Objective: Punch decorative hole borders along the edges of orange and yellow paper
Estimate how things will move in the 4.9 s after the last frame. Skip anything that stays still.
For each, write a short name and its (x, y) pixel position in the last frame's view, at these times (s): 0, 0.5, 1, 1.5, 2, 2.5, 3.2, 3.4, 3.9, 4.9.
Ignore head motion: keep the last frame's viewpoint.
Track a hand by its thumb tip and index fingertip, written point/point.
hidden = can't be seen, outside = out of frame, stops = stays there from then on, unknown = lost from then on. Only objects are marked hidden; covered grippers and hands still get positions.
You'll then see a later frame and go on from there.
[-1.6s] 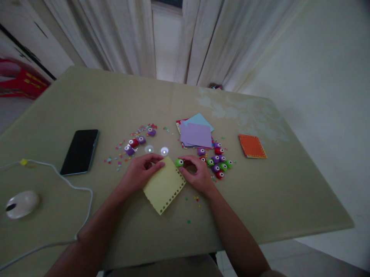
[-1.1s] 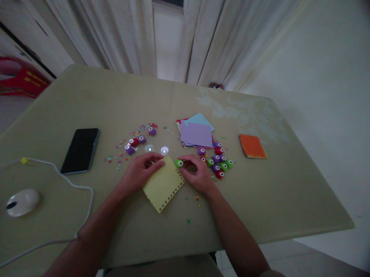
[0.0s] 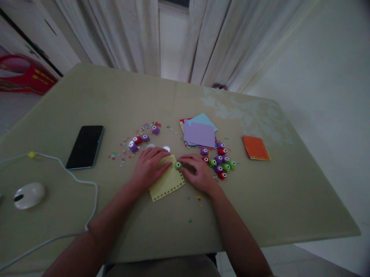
yellow paper sheet: (165, 178) (166, 175) (166, 172) (167, 171) (167, 172) (168, 172) (167, 172) (167, 171) (168, 171) (167, 175)
left hand: (170, 161)/(170, 156) (172, 179)/(175, 162) (172, 177)/(176, 161) (172, 176)/(176, 160) (175, 177)/(177, 159) (175, 178)/(177, 160) (175, 177)/(177, 160) (174, 177)/(177, 160) (178, 175)/(181, 164) (180, 165)/(180, 164)
right hand: (181, 168)/(177, 161) (181, 168)/(177, 162) (181, 168)/(178, 163) (184, 166)/(180, 159) (184, 170)/(179, 164) (184, 169)/(179, 165) (183, 169)/(178, 166) (183, 170)/(178, 166) (186, 169)/(179, 168) (188, 165)/(180, 169)

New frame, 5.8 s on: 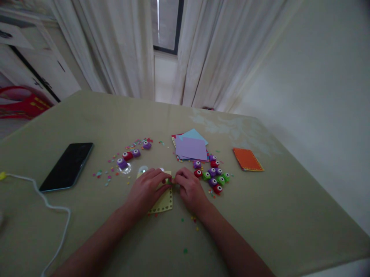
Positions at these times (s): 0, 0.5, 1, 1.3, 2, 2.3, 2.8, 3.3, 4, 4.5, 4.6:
green craft punch: (172, 182) (172, 182) (172, 181) (171, 181) (190, 171) (190, 170) stops
left hand: (169, 181)/(170, 179) (170, 181)/(171, 181) (169, 184)/(173, 177) (162, 181)/(163, 173) (163, 185)/(164, 178) (163, 182)/(163, 173) (164, 181)/(159, 181) (165, 177)/(159, 170) (166, 178)/(161, 176) stops
right hand: (182, 183)/(171, 185) (179, 182)/(172, 186) (178, 182)/(170, 184) (174, 182)/(168, 175) (190, 171)/(187, 167) (191, 170)/(186, 165) (174, 181)/(173, 174) (177, 185)/(181, 187) stops

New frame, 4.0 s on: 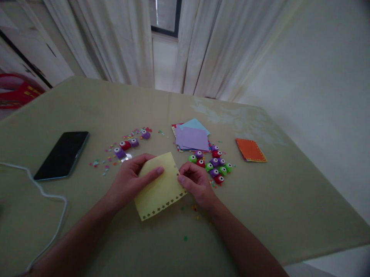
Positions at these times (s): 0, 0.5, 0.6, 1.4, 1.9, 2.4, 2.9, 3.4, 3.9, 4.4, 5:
purple craft punch: (120, 153) (120, 153) (120, 153) (127, 151) (173, 172) (180, 165) (180, 166) (180, 167) (180, 166) (179, 176) (177, 173)
left hand: (165, 168)/(160, 166) (165, 170)/(160, 167) (166, 170)/(161, 167) (136, 152)/(127, 141) (167, 176)/(168, 162) (163, 178)/(155, 171) (167, 173)/(161, 162) (166, 173)/(160, 162) (165, 173)/(160, 162) (165, 175)/(164, 166) (168, 187)/(168, 169)
right hand: (177, 177)/(182, 179) (177, 178)/(182, 179) (177, 178)/(182, 179) (176, 171)/(179, 174) (171, 179)/(171, 170) (177, 171)/(177, 163) (178, 173)/(177, 162) (177, 173)/(176, 163) (177, 174)/(176, 163) (176, 182)/(173, 171) (178, 175)/(176, 169)

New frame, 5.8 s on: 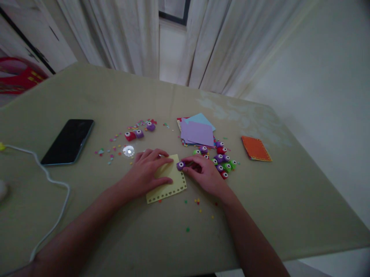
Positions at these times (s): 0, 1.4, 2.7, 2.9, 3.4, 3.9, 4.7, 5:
left hand: (171, 179)/(173, 162) (171, 178)/(173, 162) (173, 178)/(176, 164) (174, 178)/(176, 163) (173, 177)/(176, 163) (173, 178)/(176, 164) (179, 174)/(186, 163) (177, 170)/(185, 165)
right hand: (183, 168)/(180, 162) (183, 168)/(181, 162) (182, 170)/(180, 164) (182, 170)/(180, 165) (182, 170)/(180, 165) (182, 170)/(180, 164) (186, 172)/(178, 170) (187, 169)/(179, 171)

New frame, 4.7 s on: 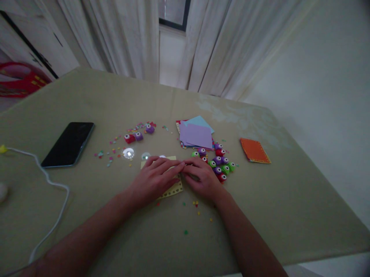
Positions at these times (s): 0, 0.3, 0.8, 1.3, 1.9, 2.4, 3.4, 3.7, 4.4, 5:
yellow paper sheet: (163, 178) (162, 177) (161, 176) (164, 176) (162, 178) (163, 184) (159, 187) (160, 188) (160, 186) (170, 183)
purple craft punch: (181, 168) (183, 167) (185, 166) (187, 164) (194, 159) (195, 159) hidden hidden hidden hidden
red craft punch: (129, 138) (129, 138) (129, 138) (129, 138) (129, 138) (129, 138) (181, 164) (182, 162) (186, 159) (190, 156)
left hand: (177, 176)/(184, 165) (175, 172)/(184, 167) (176, 173)/(184, 167) (175, 178)/(176, 161) (173, 177)/(167, 158) (167, 163)/(165, 154) (156, 150)/(157, 144) (165, 176)/(162, 161) (163, 176)/(162, 163) (171, 162)/(168, 164)
right hand: (184, 174)/(176, 172) (186, 171)/(178, 173) (186, 171)/(179, 175) (187, 165)/(185, 163) (196, 158)/(192, 157) (175, 175)/(173, 172) (177, 171)/(176, 162) (178, 170)/(180, 160) (184, 163)/(184, 157) (189, 162)/(190, 152)

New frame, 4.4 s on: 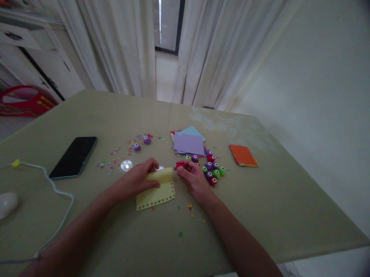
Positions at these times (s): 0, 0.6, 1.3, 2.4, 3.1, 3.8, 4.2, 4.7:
yellow paper sheet: (156, 189) (164, 185) (165, 190) (161, 192) (163, 195) (160, 193) (155, 190) (156, 188)
red craft punch: (180, 165) (184, 163) (183, 164) (178, 173) (178, 171) (173, 177) stops
left hand: (159, 181)/(158, 170) (165, 168)/(163, 170) (167, 169)/(166, 174) (166, 172)/(166, 177) (167, 174)/(165, 180) (166, 174)/(166, 177) (164, 172)/(164, 164) (166, 192)/(167, 173)
right hand: (177, 168)/(177, 163) (181, 166)/(183, 158) (180, 168)/(181, 160) (172, 178)/(174, 167) (178, 167)/(173, 167) (171, 174)/(172, 173) (175, 169)/(176, 169) (172, 178)/(170, 174)

